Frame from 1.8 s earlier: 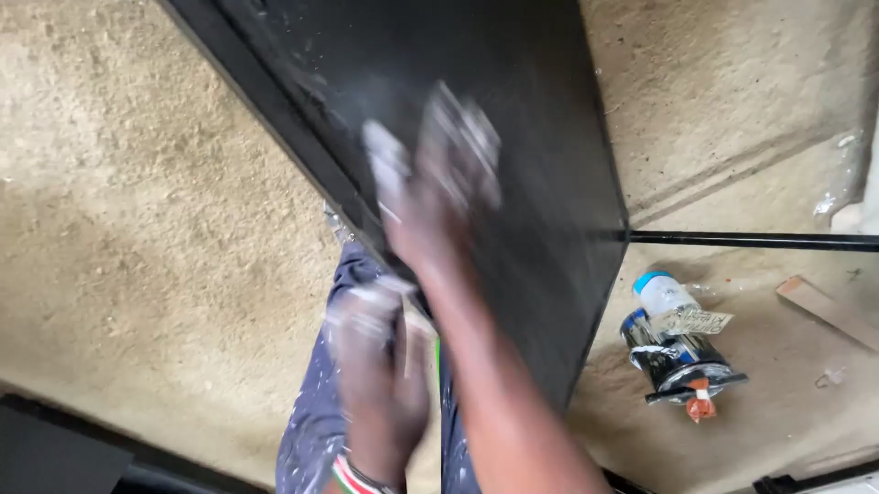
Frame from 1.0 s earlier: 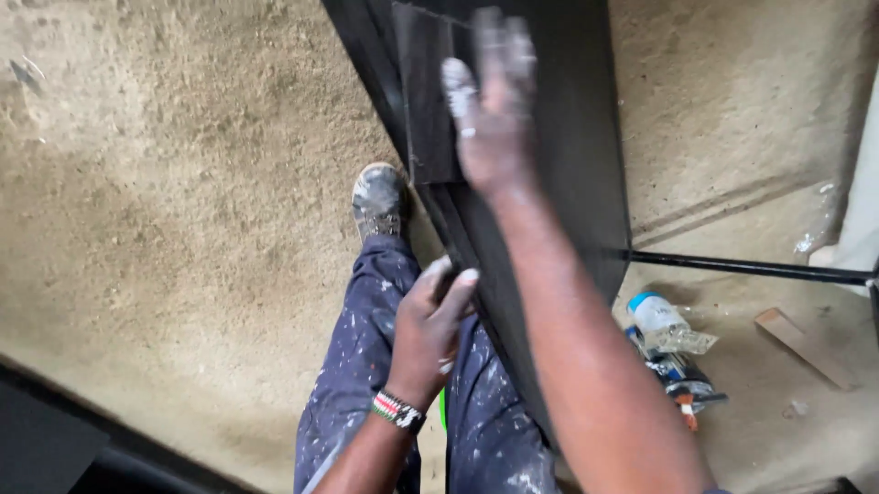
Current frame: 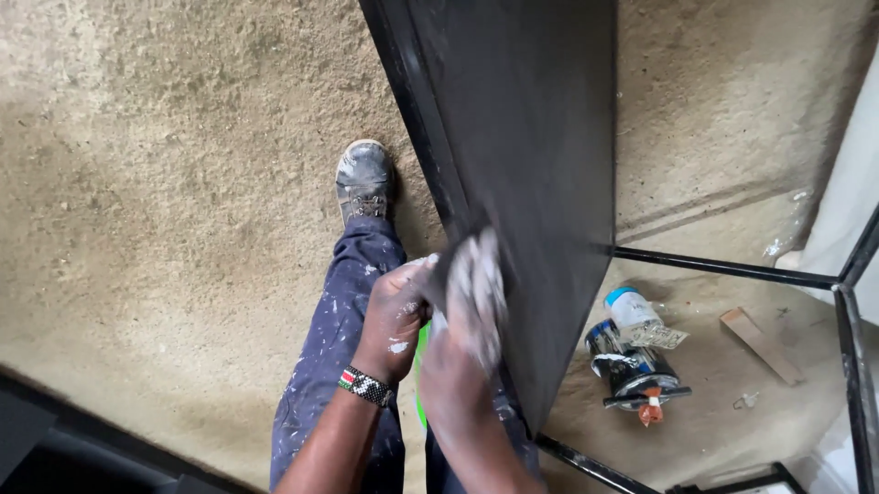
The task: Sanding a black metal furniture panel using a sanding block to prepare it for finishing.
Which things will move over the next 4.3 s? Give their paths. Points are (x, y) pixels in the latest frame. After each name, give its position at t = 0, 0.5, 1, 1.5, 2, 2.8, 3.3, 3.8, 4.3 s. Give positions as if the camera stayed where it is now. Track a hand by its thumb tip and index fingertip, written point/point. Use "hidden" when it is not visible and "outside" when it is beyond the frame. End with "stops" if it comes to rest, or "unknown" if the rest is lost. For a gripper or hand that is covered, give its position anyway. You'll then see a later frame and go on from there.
folded dark gray sandpaper: (460, 268) (466, 245) (455, 194) (475, 211) (520, 265) (506, 337) (505, 337) (483, 277) (469, 251)
left hand: (429, 265)/(448, 278) (439, 267)/(449, 281) (434, 266)/(422, 300) (432, 260)/(429, 289) (470, 302)/(451, 295) (423, 249)/(452, 245) (426, 249)/(453, 243) (425, 249)/(448, 241) (419, 243)/(440, 234)
right hand: (440, 305)/(462, 249) (446, 288)/(468, 224) (412, 244)/(448, 175) (435, 231)/(473, 182) (486, 265)/(519, 247) (482, 337)/(507, 344) (479, 335)/(495, 324) (454, 281)/(470, 261) (442, 253)/(464, 258)

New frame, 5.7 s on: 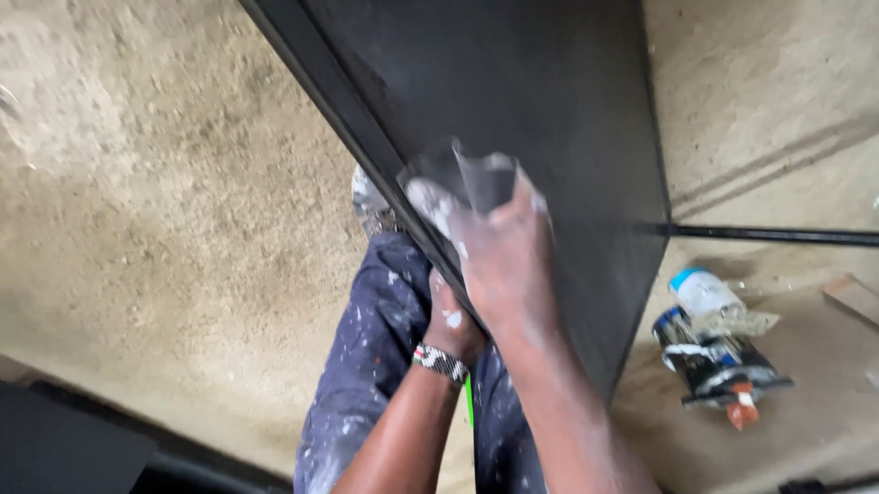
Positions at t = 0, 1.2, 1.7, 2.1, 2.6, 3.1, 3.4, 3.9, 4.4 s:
folded dark gray sandpaper: (460, 181) (513, 263) (524, 285) (491, 233) (565, 332) (564, 327) (498, 237) (493, 243) (601, 332)
left hand: (450, 235)/(469, 218) (449, 241)/(463, 220) (450, 243)/(461, 220) (449, 242)/(459, 219) (447, 243)/(455, 218) (447, 247)/(454, 222) (444, 245)/(450, 218) (442, 249)/(446, 220) (520, 323)/(500, 294)
right hand: (434, 196)/(468, 177) (478, 273)/(514, 253) (493, 295)/(530, 273) (455, 237)/(487, 233) (539, 339)/(567, 318) (529, 336)/(554, 313) (460, 244)/(500, 236) (452, 244)/(504, 224) (602, 336)/(603, 368)

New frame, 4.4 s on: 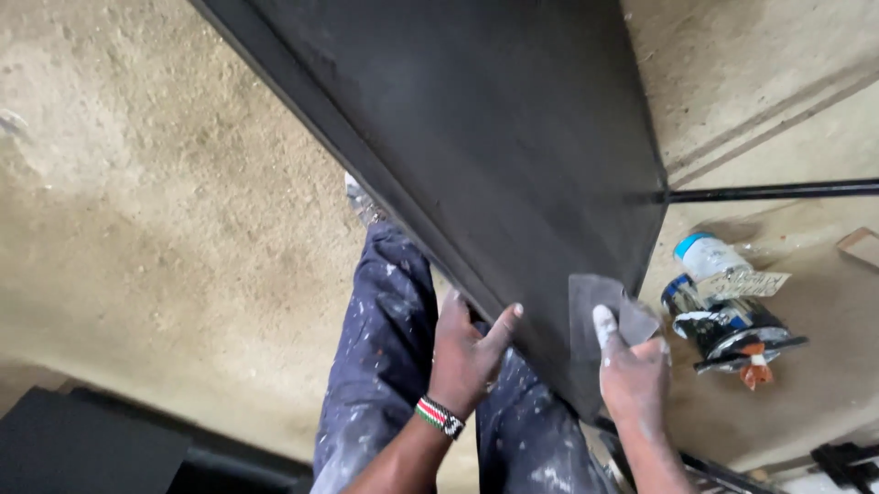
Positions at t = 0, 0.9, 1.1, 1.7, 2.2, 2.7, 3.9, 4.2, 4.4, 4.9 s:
folded dark gray sandpaper: (604, 313) (543, 303) (558, 305) (557, 304) (543, 290) (555, 299) (509, 279) (528, 310) (520, 291) (539, 326)
left hand: (514, 312)/(494, 284) (478, 268)/(473, 235) (512, 287)/(497, 262) (403, 143)/(437, 176) (384, 160)/(438, 148) (506, 301)/(499, 282) (476, 297)/(488, 301) (472, 295)/(480, 314) (474, 297)/(487, 310) (480, 302)/(490, 319)
right hand: (605, 317)/(609, 349) (542, 342)/(545, 317) (559, 323)/(566, 304) (552, 303)/(557, 288) (535, 289)/(550, 279) (533, 295)/(543, 271) (465, 275)/(495, 268) (510, 315)/(510, 303) (487, 296)/(506, 283) (507, 328)/(525, 322)

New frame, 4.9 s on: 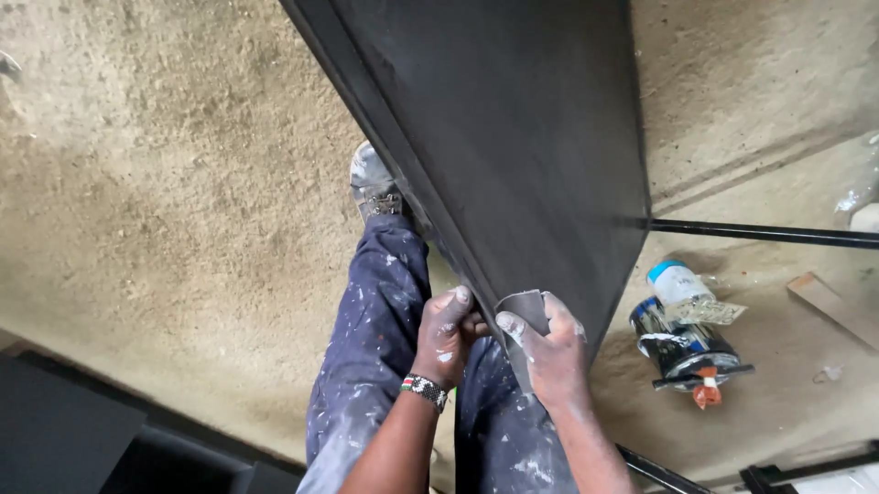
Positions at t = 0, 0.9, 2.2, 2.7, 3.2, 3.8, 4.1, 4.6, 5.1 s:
folded dark gray sandpaper: (522, 318) (520, 287) (504, 267) (509, 276) (512, 278) (511, 282) (462, 187) (577, 321) (581, 323)
left hand: (464, 294)/(472, 312) (467, 282)/(477, 302) (468, 287)/(480, 304) (467, 287)/(479, 306) (473, 290)/(488, 304) (465, 283)/(481, 303) (460, 283)/(474, 299) (404, 179)/(329, 121) (440, 262)/(466, 203)
right hand: (491, 318)/(509, 313) (485, 289)/(513, 274) (473, 268)/(492, 255) (477, 273)/(492, 271) (487, 275)/(514, 274) (494, 286)/(505, 279) (438, 199)/(476, 174) (580, 306)/(592, 301) (589, 305)/(581, 290)

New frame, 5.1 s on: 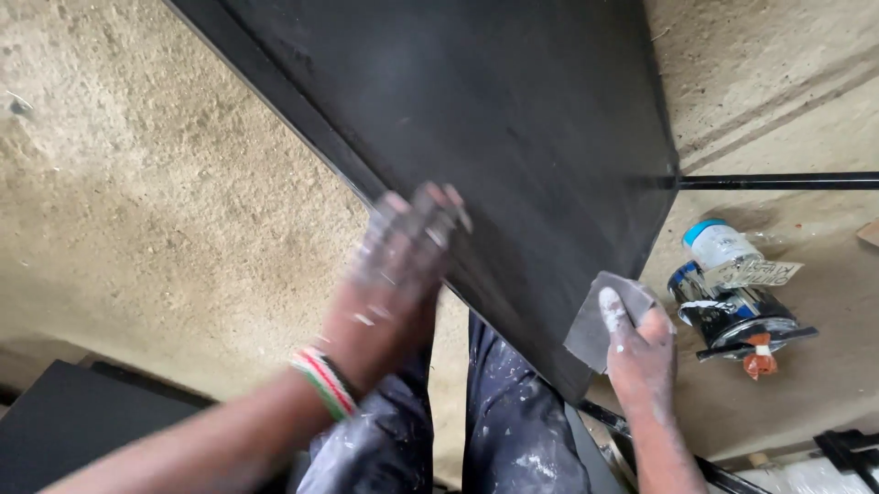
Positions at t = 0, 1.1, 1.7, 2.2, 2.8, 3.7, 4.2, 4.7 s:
folded dark gray sandpaper: (604, 320) (539, 322) (482, 248) (525, 261) (539, 307) (477, 262) (473, 263) (509, 296)
left hand: (443, 272)/(461, 211) (462, 312)/(471, 327) (460, 300)/(466, 313) (463, 303)/(471, 317) (463, 306)/(479, 321) (472, 314)/(493, 319) (459, 300)/(484, 302) (468, 298)/(495, 302)
right hand: (611, 301)/(602, 285) (530, 325)/(523, 317) (457, 243)/(473, 240) (500, 280)/(533, 240) (526, 330)/(558, 265) (471, 270)/(474, 266) (470, 273)/(474, 257) (502, 303)/(507, 293)

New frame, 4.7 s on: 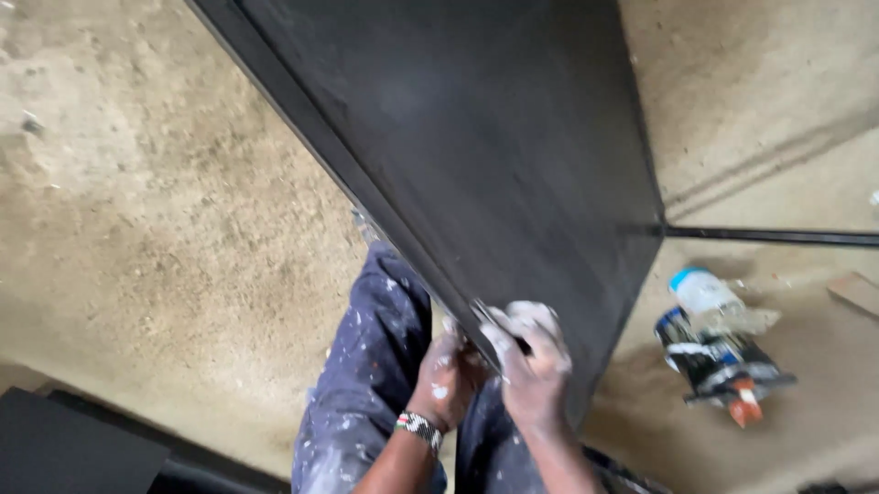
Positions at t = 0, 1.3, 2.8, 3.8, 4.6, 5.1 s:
folded dark gray sandpaper: (497, 325) (444, 244) (627, 302) (520, 360) (550, 378) (537, 354)
left hand: (456, 324)/(483, 329) (456, 318)/(489, 324) (516, 360)/(529, 302) (452, 329)/(474, 336) (480, 327)/(501, 337) (492, 327)/(505, 334)
right hand: (490, 331)/(495, 322) (436, 251)/(449, 245) (637, 285)/(633, 278) (511, 387)/(507, 351) (555, 409)/(554, 383) (526, 371)/(537, 345)

